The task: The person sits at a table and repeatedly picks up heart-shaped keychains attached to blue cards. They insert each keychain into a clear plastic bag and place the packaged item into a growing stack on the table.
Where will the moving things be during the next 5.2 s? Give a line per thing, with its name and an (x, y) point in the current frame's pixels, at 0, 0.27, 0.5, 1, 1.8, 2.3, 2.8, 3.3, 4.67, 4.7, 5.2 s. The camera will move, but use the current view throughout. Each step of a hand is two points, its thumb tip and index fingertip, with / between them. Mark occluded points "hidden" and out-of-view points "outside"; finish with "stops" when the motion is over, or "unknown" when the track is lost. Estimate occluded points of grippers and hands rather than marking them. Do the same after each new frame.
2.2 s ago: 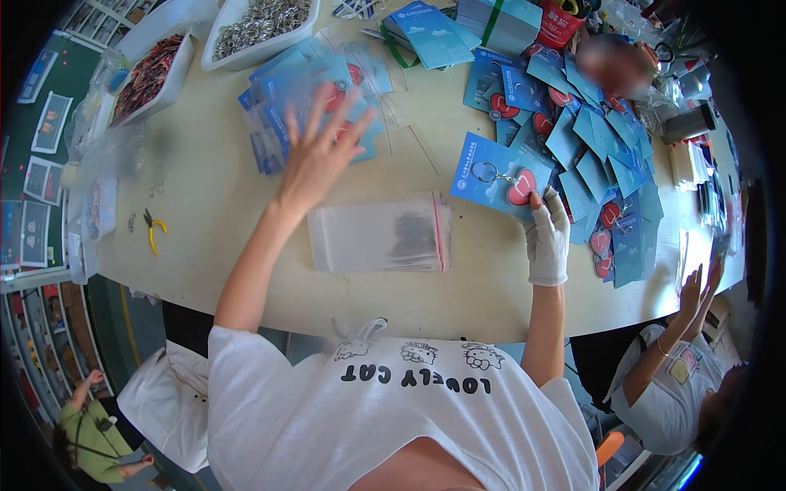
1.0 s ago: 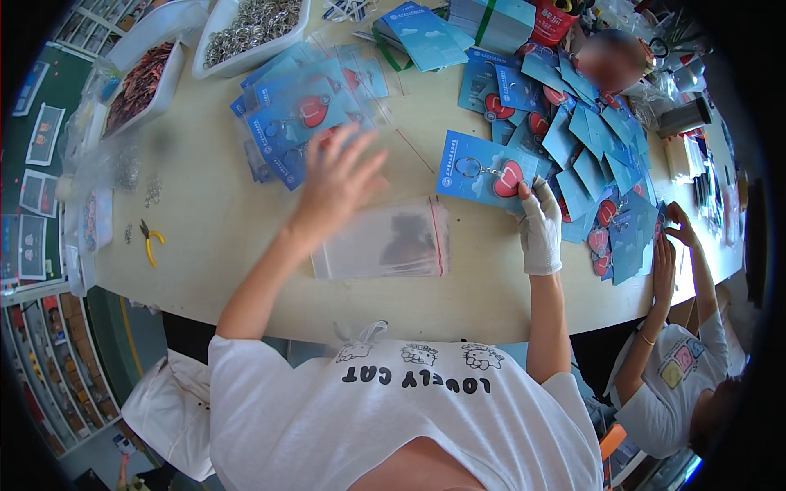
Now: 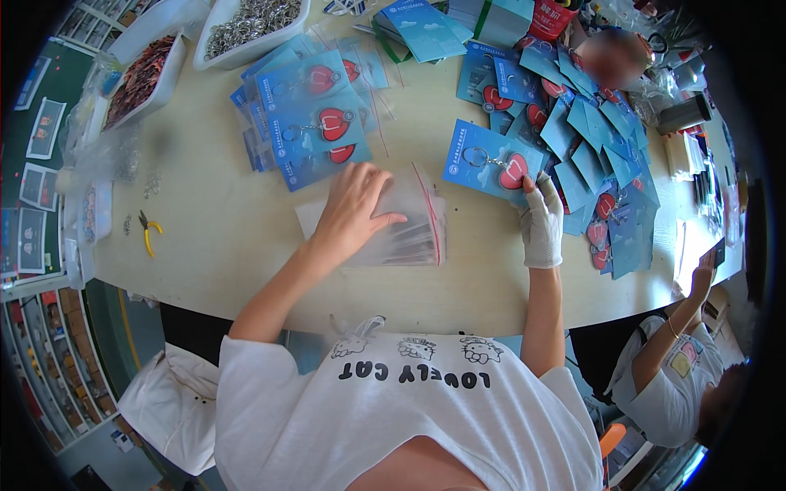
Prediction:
blue card with heart keychain: (494, 164) (493, 164) (481, 164) (473, 179) (411, 222) (303, 129) (295, 113) stops
clear plastic bag: (362, 211) (362, 211) (365, 212) (367, 218) (406, 222) (306, 127) (298, 112) stops
blue card with heart keychain: (476, 80) (476, 80) (476, 80) (476, 80) (476, 80) (476, 80) (482, 76) (459, 92) (466, 140) (465, 142) (455, 152)
left hand: (402, 217)/(391, 185) (397, 218)/(386, 203) (397, 207)/(391, 200) (401, 200)/(393, 199) (423, 207)/(419, 199) (340, 102)/(335, 88) (483, 86)/(477, 80) (436, 92)/(438, 96) (439, 130)/(454, 127) (435, 131)/(451, 129) (424, 150)/(440, 139)
right hand: (530, 181)/(528, 171) (529, 180)/(528, 170) (518, 182)/(521, 170) (514, 188)/(513, 171) (463, 214)/(461, 210) (479, 141)/(488, 119) (503, 141)/(508, 118) (494, 161)/(500, 148) (519, 168)/(521, 150) (519, 171)/(521, 155) (489, 176)/(505, 173)

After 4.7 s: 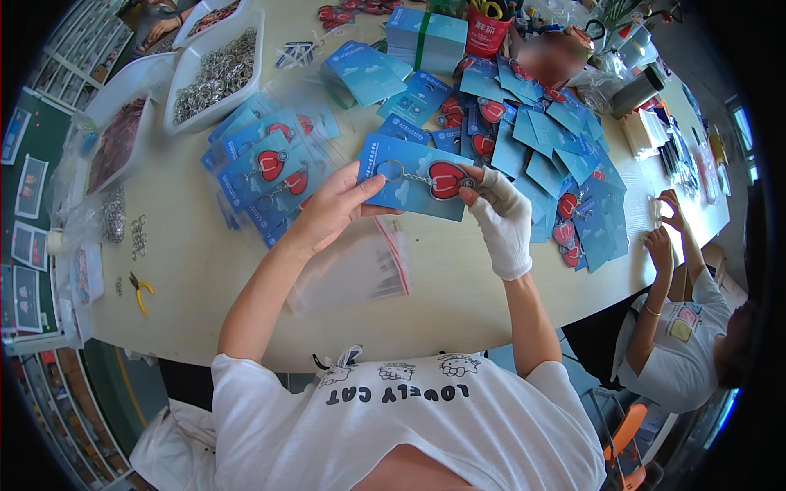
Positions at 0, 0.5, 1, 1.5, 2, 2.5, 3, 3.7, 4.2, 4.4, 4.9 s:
blue card with heart keychain: (411, 177) (404, 188) (427, 176) (433, 174) (431, 186) (446, 177) (444, 211) (362, 275) (247, 159) (256, 176) (256, 176)
clear plastic bag: (348, 269) (348, 269) (334, 257) (333, 261) (333, 263) (333, 264) (333, 264) (360, 275) (249, 157) (259, 175) (259, 175)
blue card with heart keychain: (403, 134) (403, 134) (403, 134) (403, 134) (403, 134) (403, 134) (403, 134) (403, 134) (379, 158) (377, 156) (385, 149)
left hand: (382, 172)/(398, 166) (374, 192)/(389, 178) (349, 246)/(336, 225) (339, 236)/(330, 233) (352, 235)/(346, 236) (363, 231)/(353, 234) (380, 237)/(372, 236) (396, 250)/(388, 241) (279, 133)/(265, 116) (360, 132)/(350, 111) (366, 130)/(381, 132)
right hand: (467, 193)/(467, 178) (439, 203)/(456, 197) (458, 185)/(453, 180) (461, 185)/(461, 175) (461, 187)/(458, 183) (478, 182)/(472, 175) (480, 207)/(470, 185) (420, 258)/(418, 249) (406, 155)/(430, 145) (398, 146)/(424, 143) (406, 164)/(404, 155)

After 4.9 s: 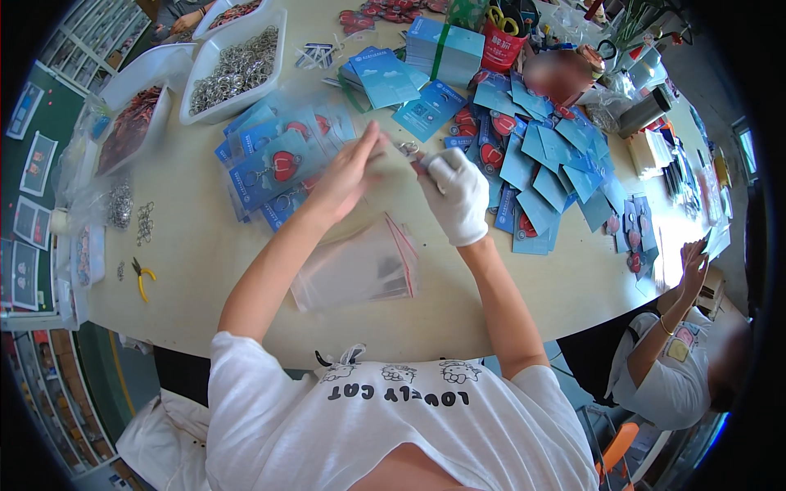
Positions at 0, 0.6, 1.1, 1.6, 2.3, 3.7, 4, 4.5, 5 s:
blue card with heart keychain: (399, 153) (372, 206) (380, 216) (379, 213) (383, 217) (374, 213) (382, 215) (392, 211) (436, 188)
left hand: (379, 135)/(393, 138) (333, 182)/(357, 183) (348, 188)/(363, 193) (349, 181)/(364, 189) (353, 186)/(368, 190) (346, 186)/(358, 191) (342, 188)/(356, 193) (370, 205)/(371, 205) (364, 250)/(352, 240)
right hand: (416, 170)/(415, 161) (414, 233)/(432, 191) (428, 235)/(418, 218) (439, 219)/(430, 202) (458, 215)/(451, 215) (415, 230)/(420, 199) (442, 224)/(436, 207) (440, 202)/(440, 188) (474, 194)/(476, 185)

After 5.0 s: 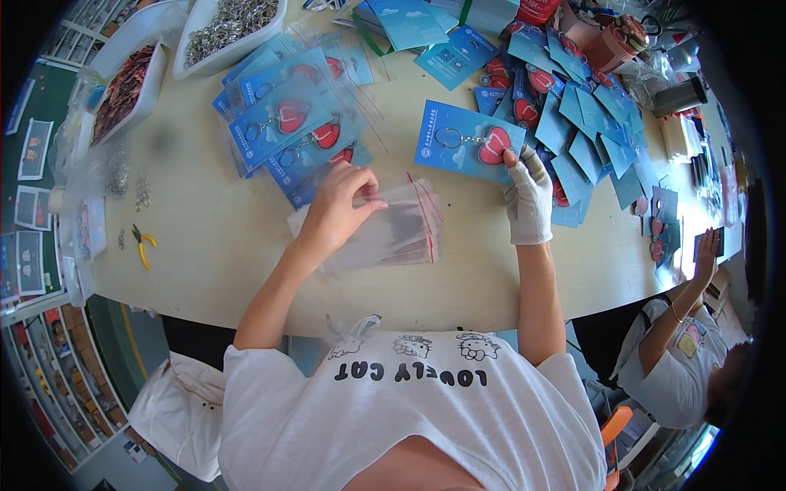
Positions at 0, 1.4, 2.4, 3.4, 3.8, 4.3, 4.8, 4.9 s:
blue card with heart keychain: (469, 144) (471, 197) (467, 194) (426, 229) (401, 253) (318, 182) (293, 145) (293, 145)
clear plastic bag: (362, 221) (346, 243) (371, 239) (410, 236) (400, 252) (322, 180) (297, 143) (297, 143)
blue card with heart keychain: (511, 119) (511, 119) (511, 119) (511, 119) (511, 119) (511, 119) (520, 128) (509, 140)
left hand: (382, 207)/(369, 195) (323, 222)/(336, 186) (418, 205)/(416, 189) (432, 232)/(429, 226) (437, 235)/(441, 224) (349, 174)/(354, 150) (486, 117)/(491, 127) (494, 117)/(501, 125)
right hand: (509, 154)/(511, 144) (507, 210)/(519, 191) (518, 187)/(519, 156) (463, 225)/(467, 201) (462, 235)/(465, 231) (492, 199)/(492, 170) (528, 169)/(533, 161) (518, 182)/(524, 177)

